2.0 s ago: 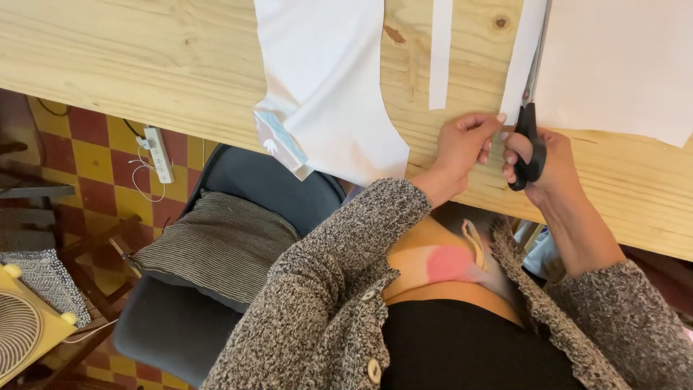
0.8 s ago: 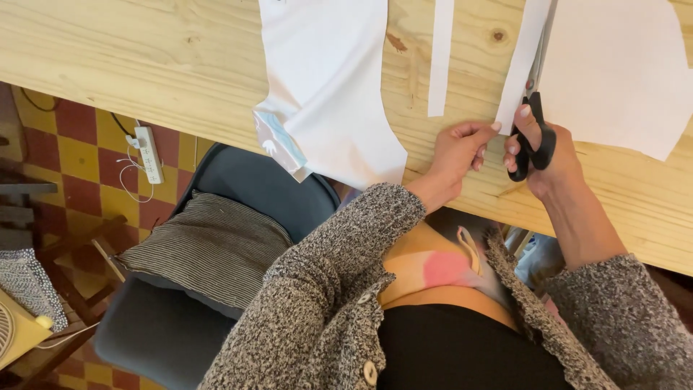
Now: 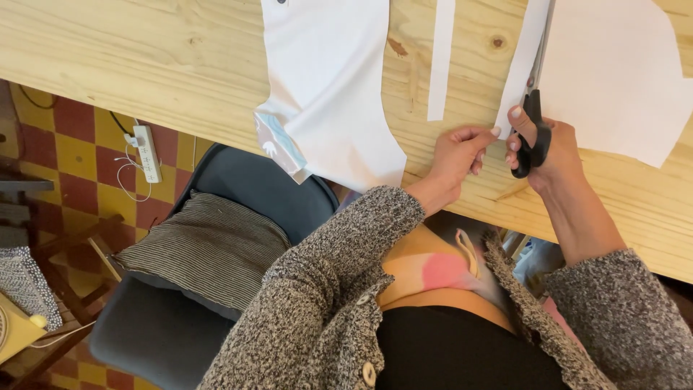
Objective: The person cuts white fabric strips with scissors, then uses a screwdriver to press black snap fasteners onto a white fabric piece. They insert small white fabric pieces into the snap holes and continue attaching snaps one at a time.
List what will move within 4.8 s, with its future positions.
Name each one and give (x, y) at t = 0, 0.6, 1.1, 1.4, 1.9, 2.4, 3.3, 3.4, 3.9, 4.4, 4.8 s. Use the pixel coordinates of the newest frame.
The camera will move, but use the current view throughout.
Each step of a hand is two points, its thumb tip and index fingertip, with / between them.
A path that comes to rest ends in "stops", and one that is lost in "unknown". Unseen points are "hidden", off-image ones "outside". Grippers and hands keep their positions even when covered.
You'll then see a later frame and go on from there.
black-handled scissors: (533, 95) (531, 99) (602, 160) (632, 178) (677, 183) outside outside outside (671, 135) (596, 123) (620, 119)
white fabric sheet: (615, 76) (615, 76) (615, 76) (615, 76) (623, 75) (593, 79) outside outside hidden hidden hidden
white fabric strip: (521, 65) (515, 68) (510, 77) (457, 67) (449, 67) stops
left hand: (498, 130)/(492, 143) (499, 132)/(493, 143) (481, 121)/(473, 130) (395, 90)/(389, 85) (551, 133)/(506, 82) (546, 100)/(527, 89) outside outside (398, 91)/(396, 76) (360, 60)/(375, 54) (390, 89)/(383, 82)
right hand: (508, 105)/(510, 120) (503, 110)/(511, 127) (571, 174)/(564, 180) (594, 189)/(595, 205) (637, 193)/(633, 198) (679, 168)/(672, 169) outside outside (651, 171)/(644, 165) (570, 153)/(573, 152) (593, 148)/(611, 141)

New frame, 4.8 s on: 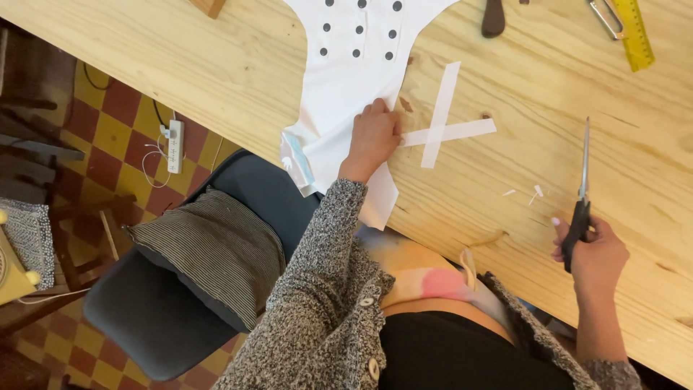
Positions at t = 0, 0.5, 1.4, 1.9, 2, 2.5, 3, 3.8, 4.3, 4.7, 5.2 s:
black-handled scissors: (583, 202) (601, 197) (516, 197) (518, 187) (517, 187) (515, 186) (536, 188) (540, 198) (525, 205) (546, 224) (554, 236)
white fabric strip: (441, 114) (441, 114) (441, 114) (441, 114) (441, 114) (441, 114) (441, 114) (441, 114) (438, 132) (433, 130) (501, 171)
white fabric strip: (449, 132) (452, 130) (462, 129) (441, 134) (440, 134) (439, 135) (465, 128) (398, 102) (389, 101) stops
left hand: (400, 138)/(395, 132) (402, 139)/(398, 127) (428, 140)/(426, 125) (475, 175)/(489, 138) (475, 175)/(488, 138) (475, 175)/(488, 138) (454, 133)/(456, 121) (396, 108)/(386, 101) (449, 80)/(443, 66) (457, 74)/(465, 71) (528, 133)/(535, 129)
right hand: (558, 220)/(575, 218) (572, 215)/(583, 212) (517, 218)/(506, 220) (511, 206)/(508, 211) (511, 206)/(508, 210) (503, 209)/(504, 213) (519, 212)/(519, 212) (525, 224)/(523, 221) (512, 232)/(512, 227) (528, 249)/(528, 243) (540, 260)/(537, 252)

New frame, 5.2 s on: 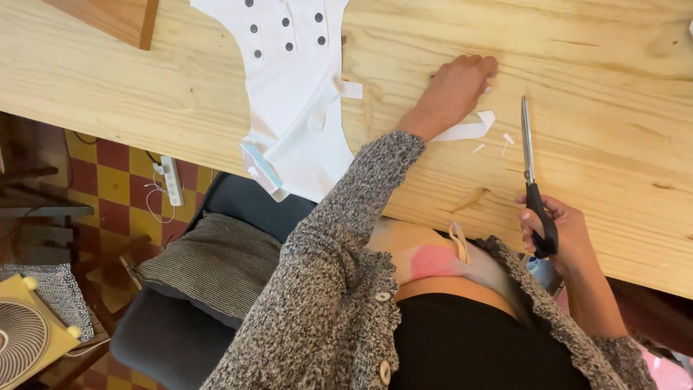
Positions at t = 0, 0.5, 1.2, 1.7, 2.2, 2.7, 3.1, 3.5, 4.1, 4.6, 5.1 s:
black-handled scissors: (531, 183) (539, 204) (514, 194) (511, 190) (590, 157) (611, 127) (615, 114) stops
white fabric strip: (463, 130) (453, 133) (455, 132) (453, 132) (451, 132) (457, 133) (422, 138) (397, 121) (363, 77) stops
left hand: (481, 84)/(486, 79) (475, 132)/(480, 127) (480, 134)/(486, 123) (479, 133)/(487, 122) (398, 129)/(392, 118) (414, 145)/(406, 142) (437, 147)/(414, 152) (399, 118)/(381, 114) (332, 92)/(326, 72) (332, 106)/(335, 87) (358, 116)/(367, 101)
right hand: (521, 211)/(518, 204) (528, 232)/(522, 222) (504, 219)/(500, 214) (494, 216)/(498, 214) (566, 185)/(600, 166) (594, 160)/(612, 159) (618, 160)/(633, 125) (618, 156)/(637, 122) (510, 139)/(506, 118) (513, 143)/(513, 137) (515, 139)/(512, 123)

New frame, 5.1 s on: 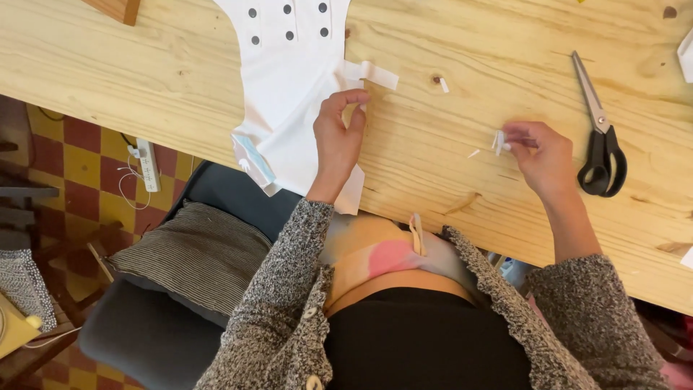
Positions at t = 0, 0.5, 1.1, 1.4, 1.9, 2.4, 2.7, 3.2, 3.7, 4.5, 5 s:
bunch of tiny white fabric scraps: (499, 142) (491, 144) (483, 147) (484, 149) (475, 160) (510, 171) (521, 167) (525, 180) (600, 241) hidden hidden
small white fabric snippet: (444, 85) (444, 85) (444, 85) (444, 85) (444, 85) (447, 91) (474, 142) (511, 163) (559, 191) hidden hidden
left hand: (356, 113)/(366, 98) (399, 129)/(410, 120) (399, 140)/(409, 134) (404, 141)/(416, 134) (426, 121)/(436, 116) (443, 86)/(440, 84) (470, 131)/(475, 134) (466, 125)/(492, 129) (537, 176)/(558, 178) outside outside
right hand: (506, 146)/(505, 130) (496, 152)/(488, 153) (487, 154)/(488, 145) (491, 147)/(488, 136) (473, 163)/(472, 157) (507, 173)/(520, 166) (517, 168)/(530, 163) (521, 183)/(535, 179) (590, 235)/(603, 240) outside outside

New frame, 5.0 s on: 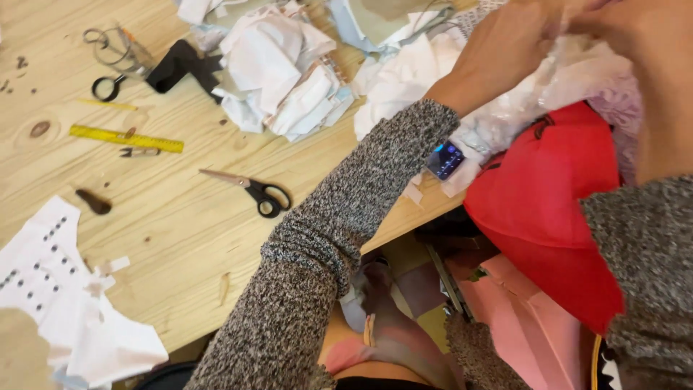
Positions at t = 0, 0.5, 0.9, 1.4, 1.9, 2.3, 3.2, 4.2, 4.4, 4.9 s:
white fabric strip: (106, 269) (106, 269) (106, 269) (106, 269) (138, 259) (165, 251) (90, 223) (97, 204) (78, 204) outside
left hand: (529, 51)/(529, 45) (183, 241)/(186, 237) (73, 268)/(83, 266) (129, 258)/(120, 249) (141, 264)/(145, 267) (110, 257)/(108, 261) (20, 252)/(30, 254) (42, 240)/(46, 239) (18, 244)/(18, 245) outside

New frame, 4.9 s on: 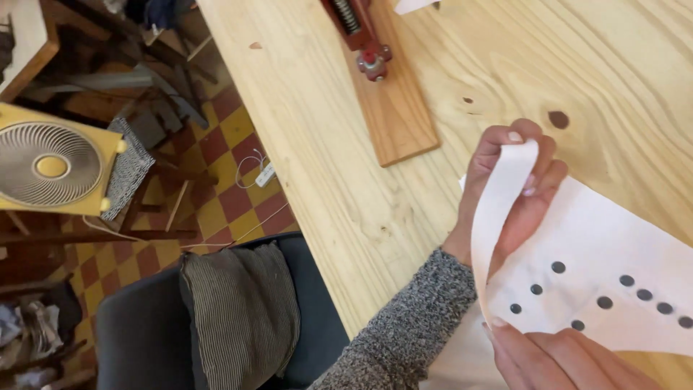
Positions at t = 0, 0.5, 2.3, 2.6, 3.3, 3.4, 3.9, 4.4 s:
white fabric strip: (489, 217) (660, 258) (647, 242) (648, 243) outside outside (686, 281) outside
left hand: (530, 156)/(515, 145) (589, 192)/(583, 187) (582, 205)/(572, 200) (581, 205)/(574, 199) (675, 271)/(686, 273) (668, 269)/(683, 277) (669, 277)/(690, 267) outside
right hand: (506, 325)/(504, 320) outside outside unknown

